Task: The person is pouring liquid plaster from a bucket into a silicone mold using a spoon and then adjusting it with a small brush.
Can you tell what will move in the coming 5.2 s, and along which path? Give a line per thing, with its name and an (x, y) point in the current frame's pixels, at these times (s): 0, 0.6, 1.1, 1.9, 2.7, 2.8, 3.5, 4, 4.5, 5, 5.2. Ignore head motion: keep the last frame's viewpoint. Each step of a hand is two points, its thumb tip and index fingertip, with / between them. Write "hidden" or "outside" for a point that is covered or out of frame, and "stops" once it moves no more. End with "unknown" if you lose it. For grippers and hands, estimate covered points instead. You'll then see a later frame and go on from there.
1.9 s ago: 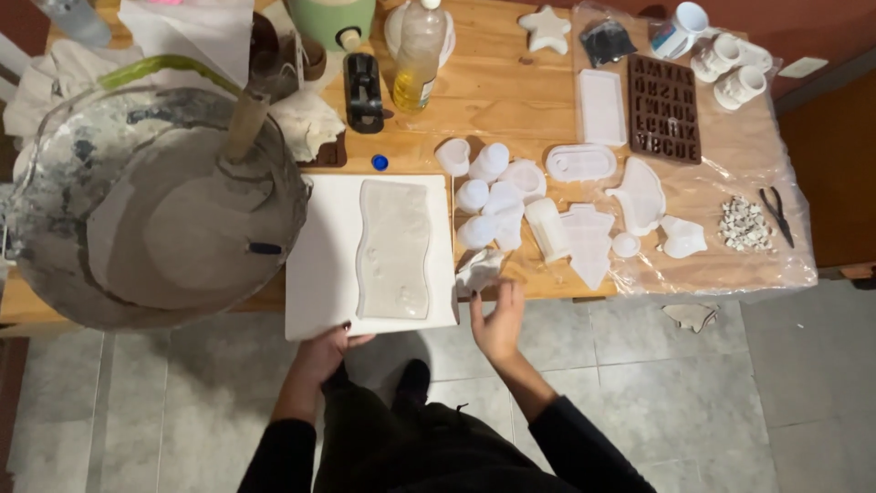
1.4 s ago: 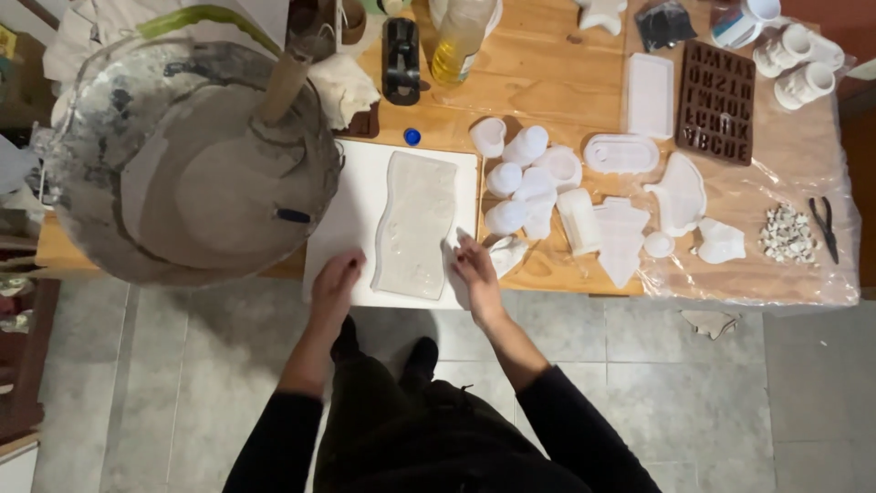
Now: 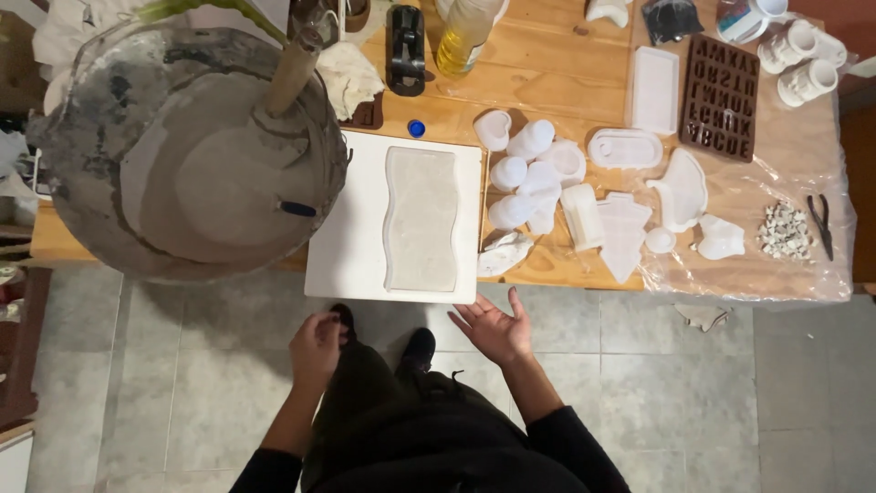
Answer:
left hand: (338, 323)/(338, 316) (333, 339)/(335, 333) (293, 294)/(323, 292) (335, 258)/(345, 251) (368, 158)/(373, 145) (372, 161)/(376, 148) (369, 159)/(376, 145) (374, 163)/(376, 151) (366, 167)/(373, 156) (365, 198)/(377, 187) (362, 209)/(373, 195)
right hand: (509, 289)/(466, 292) (495, 287)/(454, 289) (499, 289)/(460, 290) (482, 245)/(477, 237) (471, 170)/(474, 152) (464, 172)/(467, 156) (470, 172)/(476, 156) (471, 170)/(474, 156) (471, 183)/(478, 168) (469, 207)/(479, 189) (471, 215)/(480, 199)

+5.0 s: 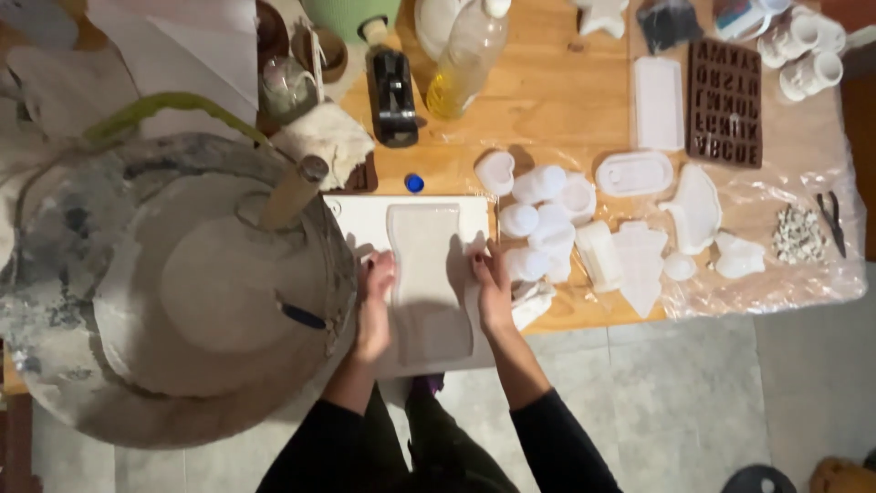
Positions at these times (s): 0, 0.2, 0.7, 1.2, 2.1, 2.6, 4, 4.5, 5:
left hand: (371, 270)/(380, 250) (368, 281)/(377, 260) (362, 319)/(373, 298) (372, 345)/(363, 326) (368, 378)/(361, 358) (369, 381)/(364, 361) (364, 380)/(355, 367) (390, 389)/(390, 372) (393, 385)/(395, 365)
right hand: (485, 265)/(491, 241) (488, 274)/(494, 251) (490, 313)/(498, 290) (437, 333)/(447, 290) (401, 325)/(414, 274) (406, 364)/(410, 312) (357, 176)/(344, 135) (430, 420)/(425, 383) (412, 418)/(412, 369)

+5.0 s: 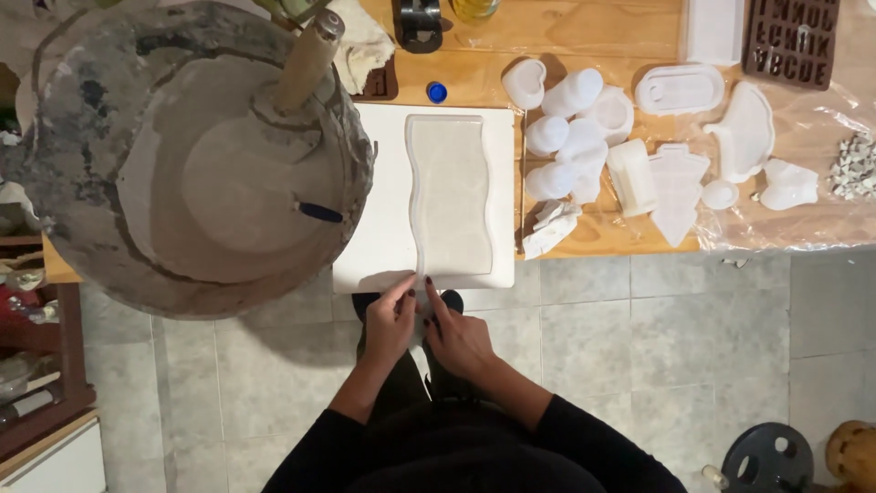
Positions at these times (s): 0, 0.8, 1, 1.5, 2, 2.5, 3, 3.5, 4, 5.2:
crumpled cream cleaning rag: (359, 41) (359, 41) (359, 41) (359, 41) (345, 27) (632, 213) (584, 353) (642, 224) (627, 229) (627, 229)
left hand: (411, 293)/(414, 275) (399, 305)/(412, 284) (392, 301)/(373, 246) (331, 260)/(325, 250) (384, 346)/(396, 321) (467, 326)/(475, 279) (567, 338)/(586, 335) (524, 340)/(524, 325) (406, 257)/(401, 236) (440, 309)/(457, 270)
right hand: (429, 326)/(432, 279) (428, 327)/(422, 277) (407, 297)/(383, 239) (399, 214)/(383, 192) (378, 39)/(369, 8) (692, 232)/(691, 190) (592, 373)/(599, 356) (620, 250)/(639, 235) (523, 272)/(519, 251) (558, 278)/(563, 250)

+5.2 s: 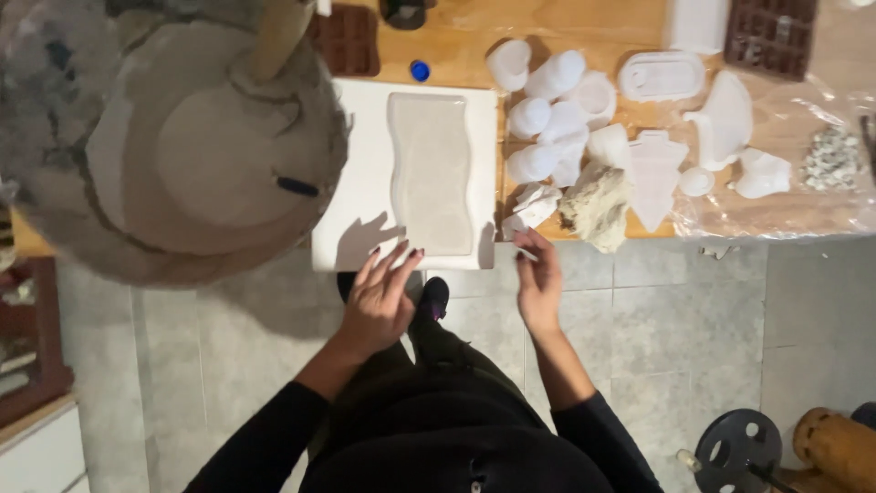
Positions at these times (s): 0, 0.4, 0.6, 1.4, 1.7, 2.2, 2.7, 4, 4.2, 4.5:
crumpled cream cleaning rag: (597, 205) (602, 197) (596, 199) (584, 206) (584, 207) (588, 206) (594, 211) (580, 213) stops
left hand: (402, 288)/(418, 248) (599, 231)/(612, 205) (593, 223)/(593, 213) (405, 259)/(381, 215) (413, 258)/(383, 212) (483, 301)/(470, 246) (575, 237)/(572, 220) (360, 270)/(351, 239) (362, 262)/(354, 233) (368, 265)/(364, 235)
right hand: (525, 259)/(531, 231) (604, 240)/(621, 233) (598, 243)/(610, 236) (595, 233)/(607, 232) (595, 234)/(608, 234) (600, 234)/(612, 232) (596, 240)/(606, 237) (446, 194)/(471, 157) (443, 195)/(470, 159) (456, 231)/(474, 195)

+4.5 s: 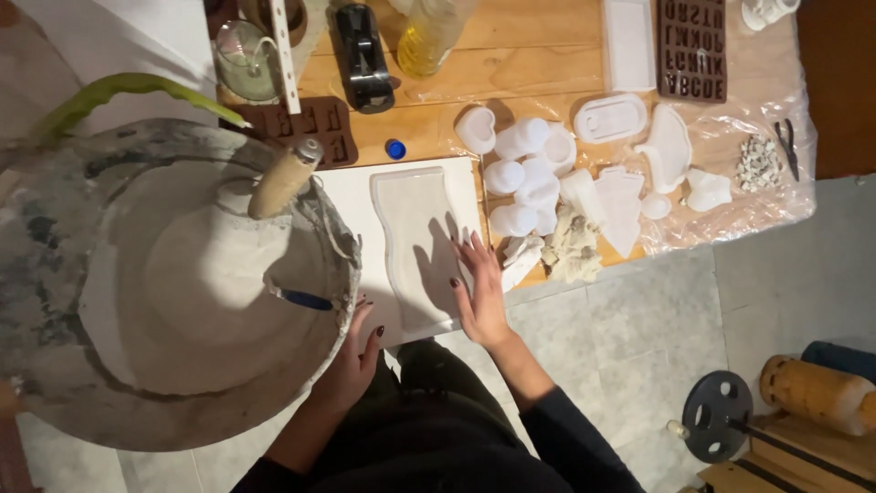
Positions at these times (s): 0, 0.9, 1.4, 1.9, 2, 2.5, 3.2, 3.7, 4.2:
left hand: (378, 332)/(369, 304) (372, 263)/(362, 237) (360, 247)/(357, 226) (349, 292)/(358, 279) (343, 309)/(355, 298) (341, 321)/(351, 308) (345, 323)/(356, 312) (307, 358)/(308, 341) outside
right hand: (457, 280)/(468, 244) (480, 259)/(481, 231) (471, 230)/(466, 213) (503, 305)/(496, 326) (517, 310)/(497, 326) (529, 296)/(480, 302) (528, 299)/(483, 302) (475, 314)/(450, 332) (305, 430)/(305, 453)

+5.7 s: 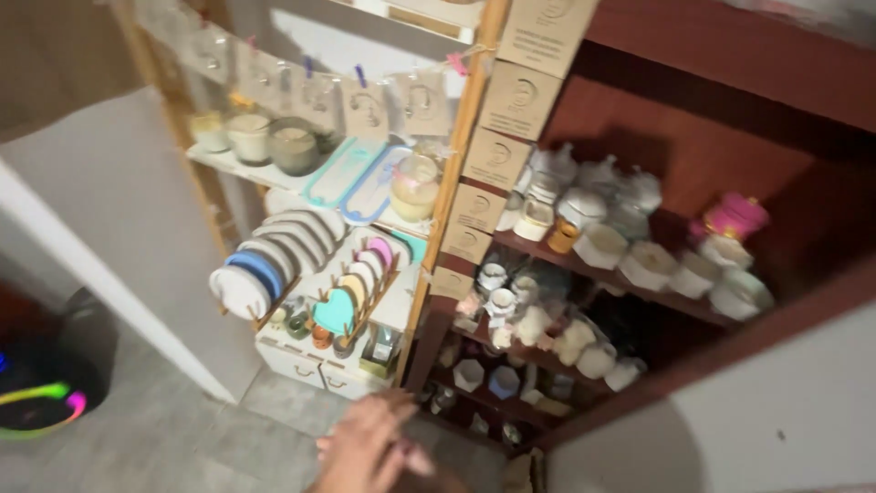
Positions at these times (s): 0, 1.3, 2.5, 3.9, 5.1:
left hand: (397, 440)/(400, 407) outside outside outside outside
right hand: (372, 467)/(343, 458) outside outside outside outside

